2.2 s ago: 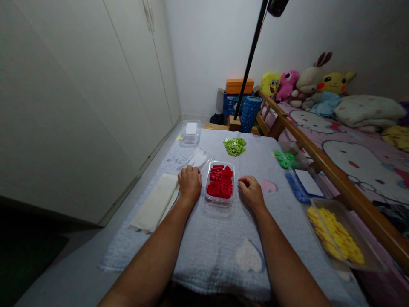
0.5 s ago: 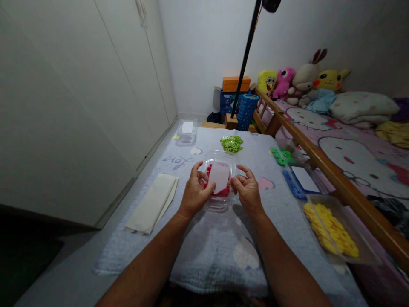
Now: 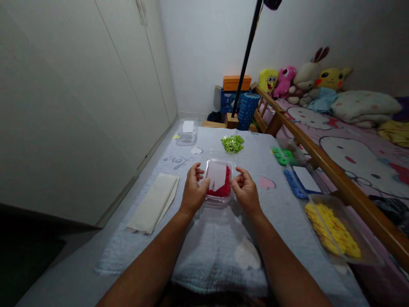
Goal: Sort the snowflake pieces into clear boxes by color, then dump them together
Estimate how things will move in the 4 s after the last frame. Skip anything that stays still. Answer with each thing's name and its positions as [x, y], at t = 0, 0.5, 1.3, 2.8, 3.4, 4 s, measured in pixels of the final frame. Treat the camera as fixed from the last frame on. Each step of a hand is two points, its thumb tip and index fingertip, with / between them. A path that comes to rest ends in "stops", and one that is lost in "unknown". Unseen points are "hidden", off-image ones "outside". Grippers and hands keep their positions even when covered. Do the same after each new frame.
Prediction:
left hand: [208, 178]/[200, 164] [207, 180]/[204, 167] [208, 175]/[205, 170] stops
right hand: [230, 180]/[234, 169] [231, 177]/[232, 171] [232, 177]/[233, 172] [231, 175]/[232, 173] [230, 177]/[232, 173] [227, 181]/[228, 180]

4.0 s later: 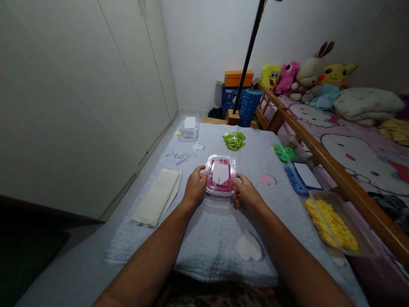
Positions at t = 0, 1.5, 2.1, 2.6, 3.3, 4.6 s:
clear box of red pieces: [220, 176] [223, 174] [226, 173] [226, 173] [253, 168] [261, 149]
left hand: [209, 172]/[208, 168] [214, 172]/[209, 167] [219, 177]/[212, 169] [218, 176]/[213, 169] [216, 183]/[217, 174] [219, 168]/[220, 164]
right hand: [229, 177]/[230, 176] [233, 182]/[235, 176] [236, 181]/[237, 176] [236, 180]/[236, 176] [269, 175]/[272, 173] [253, 162]/[250, 159]

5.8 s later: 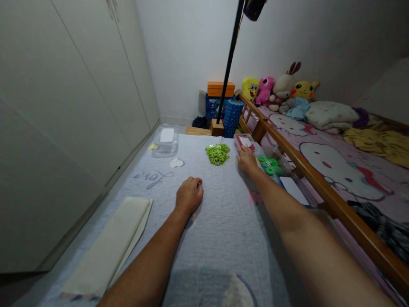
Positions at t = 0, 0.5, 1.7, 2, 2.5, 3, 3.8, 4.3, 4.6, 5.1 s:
clear box of red pieces: [245, 143] [250, 140] [257, 140] [258, 140] [259, 139] stops
left hand: [200, 186]/[202, 183] [200, 186]/[202, 184] [194, 182]/[191, 175] stops
right hand: [239, 156]/[237, 151] [242, 151]/[242, 149] [246, 150]/[248, 147] [247, 149]/[250, 147] [249, 148]/[252, 145] unknown

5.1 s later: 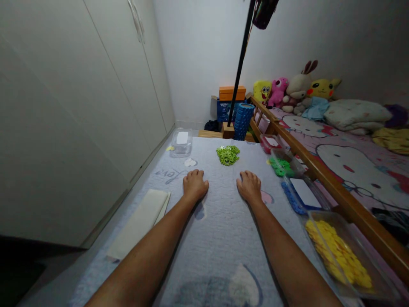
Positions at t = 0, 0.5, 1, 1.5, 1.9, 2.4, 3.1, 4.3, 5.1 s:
empty clear box with white label: [181, 142] [181, 140] [180, 140] [179, 143] [179, 143] [205, 177] [212, 188] stops
left hand: [205, 180]/[202, 174] [188, 161]/[189, 152] [186, 161]/[189, 155] [189, 161]/[194, 157] [187, 154]/[191, 152] [214, 195]/[219, 193] [222, 209]/[210, 185] [220, 207]/[208, 186] [213, 199]/[204, 183]
right hand: [239, 179]/[240, 174] [239, 180]/[240, 174] [239, 180]/[239, 175] [239, 180]/[240, 174] [239, 180]/[240, 175] [239, 180]/[240, 175] [226, 188]/[224, 186] [223, 193]/[224, 184] [220, 199]/[219, 193]

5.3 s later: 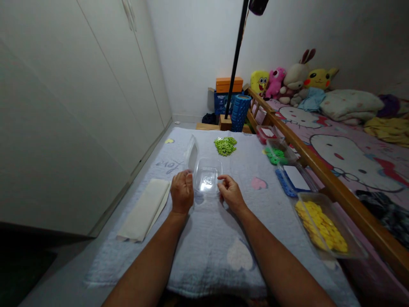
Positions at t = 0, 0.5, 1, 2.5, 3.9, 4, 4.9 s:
empty clear box with white label: [208, 177] [208, 177] [208, 177] [209, 171] [205, 165] stops
left hand: [189, 174]/[193, 173] [182, 174]/[169, 168] unknown
right hand: [218, 184]/[217, 180] [218, 184]/[218, 180] [218, 182]/[218, 175] [223, 151]/[226, 142] [223, 155]/[223, 152] [222, 150]/[224, 144] [221, 156]/[221, 152]

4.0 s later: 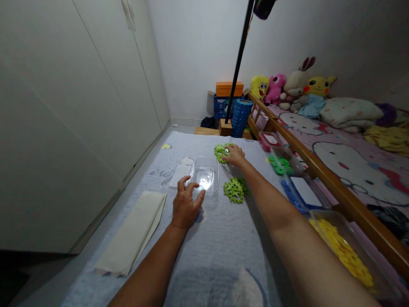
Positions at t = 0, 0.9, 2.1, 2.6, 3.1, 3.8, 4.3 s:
empty clear box with white label: [205, 175] [205, 174] [205, 174] [205, 174] [204, 175] [206, 180] [206, 183]
pile of lime green snowflake pieces: [224, 153] [226, 156] [235, 192] [235, 192] [235, 192] [238, 203] [233, 196]
left hand: [203, 190]/[199, 187] [202, 189]/[199, 187] [202, 189]/[199, 187] [202, 189]/[199, 187] [202, 190]/[199, 190] [202, 193]/[198, 194] [199, 193]/[195, 196]
right hand: [223, 158]/[225, 150] [222, 163]/[222, 159] [226, 158]/[227, 156] [229, 168]/[231, 172] [219, 170]/[215, 164] [235, 201]/[237, 176] [230, 208]/[230, 188]

